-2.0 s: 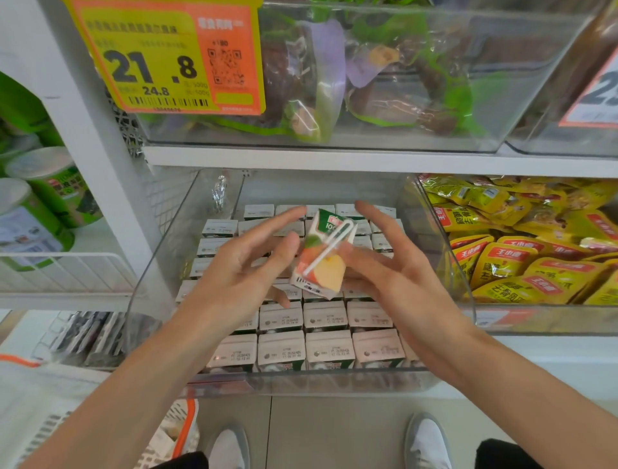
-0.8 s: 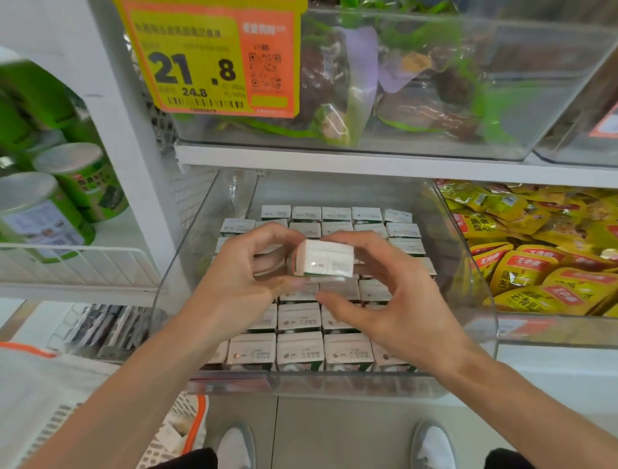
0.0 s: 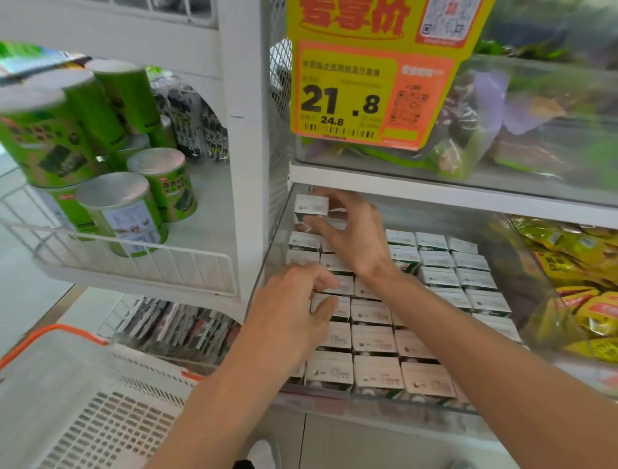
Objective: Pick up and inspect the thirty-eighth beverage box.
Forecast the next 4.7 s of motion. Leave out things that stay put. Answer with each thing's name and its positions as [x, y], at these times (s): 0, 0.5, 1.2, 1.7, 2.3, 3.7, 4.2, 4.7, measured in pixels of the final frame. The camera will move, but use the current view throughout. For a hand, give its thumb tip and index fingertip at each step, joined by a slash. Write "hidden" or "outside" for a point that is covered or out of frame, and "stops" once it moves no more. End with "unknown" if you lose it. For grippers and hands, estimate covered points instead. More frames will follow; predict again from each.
small white and green juice carton: [311, 210] [311, 219] [310, 226] stops
small white and green juice carton: [339, 229] [339, 229] [339, 229] [340, 229] [374, 237] [433, 276] [425, 278] [423, 281]
left hand: [336, 293]/[341, 278] [333, 288]/[342, 279] [335, 292]/[344, 280] [334, 292]/[343, 281] [345, 281]/[332, 218] [433, 279]/[433, 267] [423, 269]/[405, 266] [425, 271]/[406, 272]
right hand: [307, 217]/[317, 194] [309, 224]/[316, 213] [344, 227]/[347, 224] [344, 231]/[349, 222] [378, 249]/[380, 219] [456, 297]/[446, 280] [442, 297]/[439, 274] [438, 297]/[437, 276]

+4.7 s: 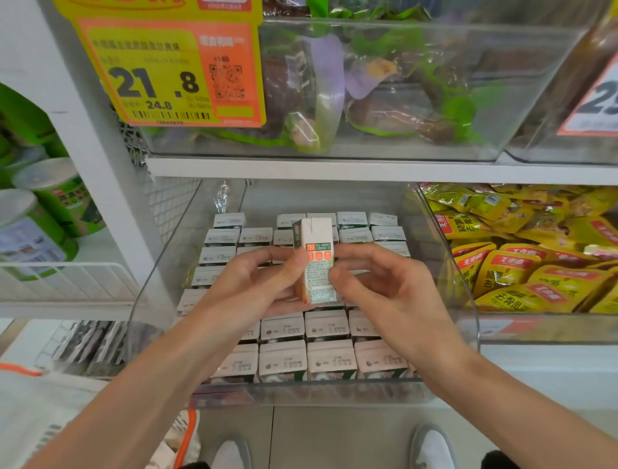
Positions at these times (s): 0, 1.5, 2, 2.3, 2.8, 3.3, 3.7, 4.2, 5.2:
small white and green juice carton: [316, 260] [309, 252] [313, 248] [312, 245] [311, 245] [308, 246] [307, 247] [307, 251] [313, 253]
left hand: [306, 250]/[308, 253] [291, 248]/[297, 244] [288, 253]/[299, 243] [287, 249]/[297, 236] [290, 249]/[314, 240] [289, 251]/[307, 243] [307, 247]/[315, 241] [299, 244]/[302, 239] [307, 262]/[302, 236]
right hand: [331, 273]/[329, 253] [332, 271]/[327, 253] [337, 261]/[333, 242] [337, 259]/[330, 240] [338, 261]/[329, 235] [323, 268]/[328, 236] [322, 258]/[317, 241] [327, 263]/[320, 247] [323, 263]/[322, 246]

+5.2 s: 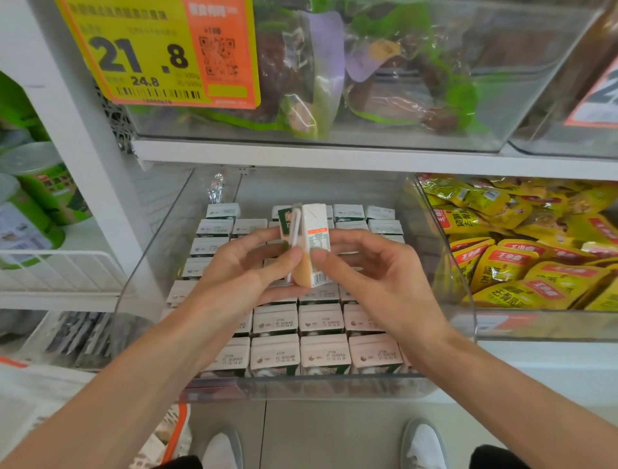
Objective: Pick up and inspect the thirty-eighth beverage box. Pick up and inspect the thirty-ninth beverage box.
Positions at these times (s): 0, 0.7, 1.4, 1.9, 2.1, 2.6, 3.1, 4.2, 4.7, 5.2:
small white and green juice carton: [308, 245] [307, 238] [307, 237] [308, 241] [310, 243] [310, 239] [317, 241] [298, 239] [283, 203] [253, 203]
left hand: [301, 253]/[298, 227] [289, 248]/[293, 224] [305, 255]/[303, 216] [304, 252]/[304, 219] [313, 286]/[298, 227] [318, 281]/[298, 208] [324, 276]/[300, 206] [304, 266]/[296, 220] [237, 254]/[237, 222] [226, 256]/[233, 228]
right hand: [318, 255]/[317, 238] [330, 252]/[330, 232] [307, 263]/[310, 228] [311, 266]/[316, 230] [312, 275]/[317, 227] [334, 236]/[330, 215] [346, 229]/[329, 235] [300, 270]/[320, 230] [288, 212]/[290, 180] [254, 210]/[254, 187]

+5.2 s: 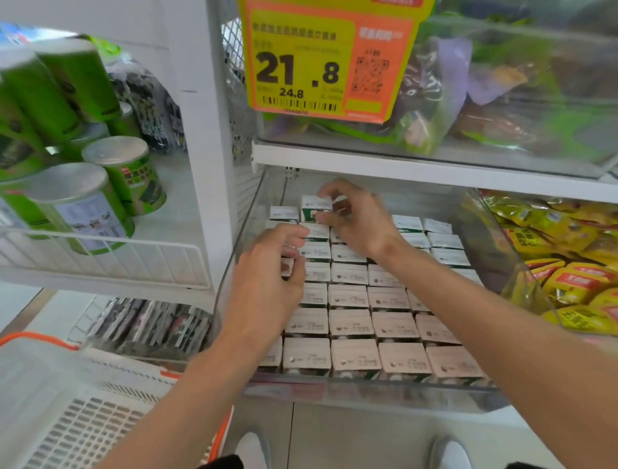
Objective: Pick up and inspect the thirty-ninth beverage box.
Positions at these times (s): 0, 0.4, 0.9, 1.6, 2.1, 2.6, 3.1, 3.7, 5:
small white and green juice carton: [348, 218] [348, 218] [348, 215] [409, 262] [417, 258] [405, 263] [403, 259] [402, 261] [406, 255]
left hand: [300, 258]/[310, 231] [298, 261]/[313, 233] [299, 259]/[315, 235] [382, 277]/[388, 246] [396, 278]/[397, 233] [388, 275]/[386, 239] [368, 258]/[378, 232] [397, 265]/[399, 246] [390, 277]/[377, 252]
right hand: [318, 215]/[319, 193] [343, 219]/[336, 203] [348, 216]/[342, 196] [408, 275]/[414, 238] [425, 272]/[435, 244] [421, 268]/[414, 240] [418, 268]/[414, 254] [400, 289]/[400, 243] [400, 281]/[401, 240]

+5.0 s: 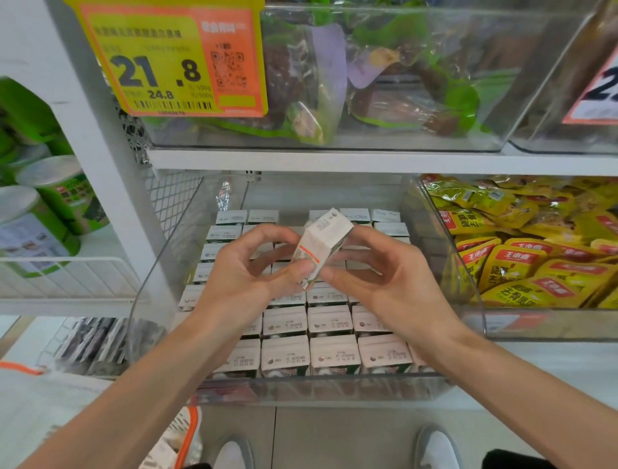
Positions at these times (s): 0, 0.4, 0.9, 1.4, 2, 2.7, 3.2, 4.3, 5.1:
small white and green juice carton: [320, 247] [319, 253] [310, 245] [302, 258] [315, 268] [326, 245] [319, 247] [332, 255] [314, 240]
left hand: [313, 271]/[303, 246] [304, 255]/[305, 240] [323, 275]/[306, 229] [323, 282]/[294, 235] [312, 275]/[309, 241] [306, 245]/[301, 205] [313, 270]/[314, 218] [293, 260]/[312, 209] [310, 258]/[314, 227]
right hand: [325, 274]/[326, 233] [338, 256]/[337, 232] [323, 269]/[320, 239] [313, 295]/[314, 242] [324, 292]/[316, 241] [343, 236]/[348, 206] [350, 240]/[334, 215] [340, 235]/[338, 222] [327, 268]/[322, 230]

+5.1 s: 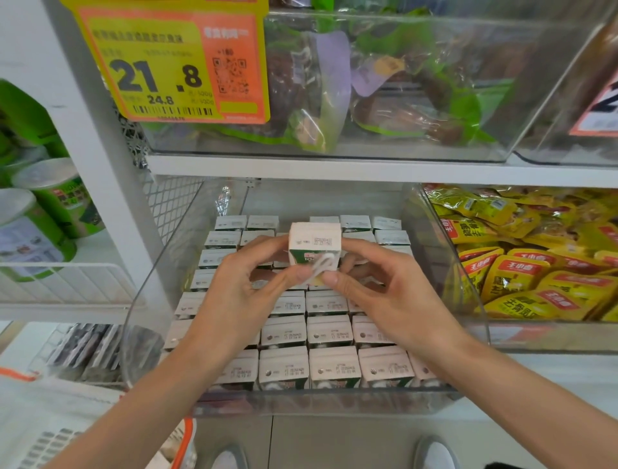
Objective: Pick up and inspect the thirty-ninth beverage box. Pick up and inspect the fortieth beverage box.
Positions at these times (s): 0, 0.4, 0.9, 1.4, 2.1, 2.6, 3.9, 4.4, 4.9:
small white and green juice carton: [315, 249] [308, 252] [291, 222] [292, 204] [288, 222] stops
small white and green juice carton: [324, 219] [324, 219] hidden hidden hidden [328, 223] [320, 250] [325, 253] [321, 260]
left hand: [311, 267]/[315, 235] [306, 270]/[305, 238] [269, 276]/[261, 236] [273, 274]/[268, 245] [268, 268]/[269, 248] [266, 268]/[268, 247] [310, 269]/[318, 245] [305, 246]/[319, 256] [307, 257]/[330, 252]
right hand: [328, 277]/[322, 239] [315, 253]/[308, 226] [304, 228]/[306, 197] [299, 197]/[311, 195] [305, 225]/[302, 207] [327, 226]/[325, 210] [342, 271]/[348, 261] [343, 277]/[346, 268] [323, 288]/[338, 262]

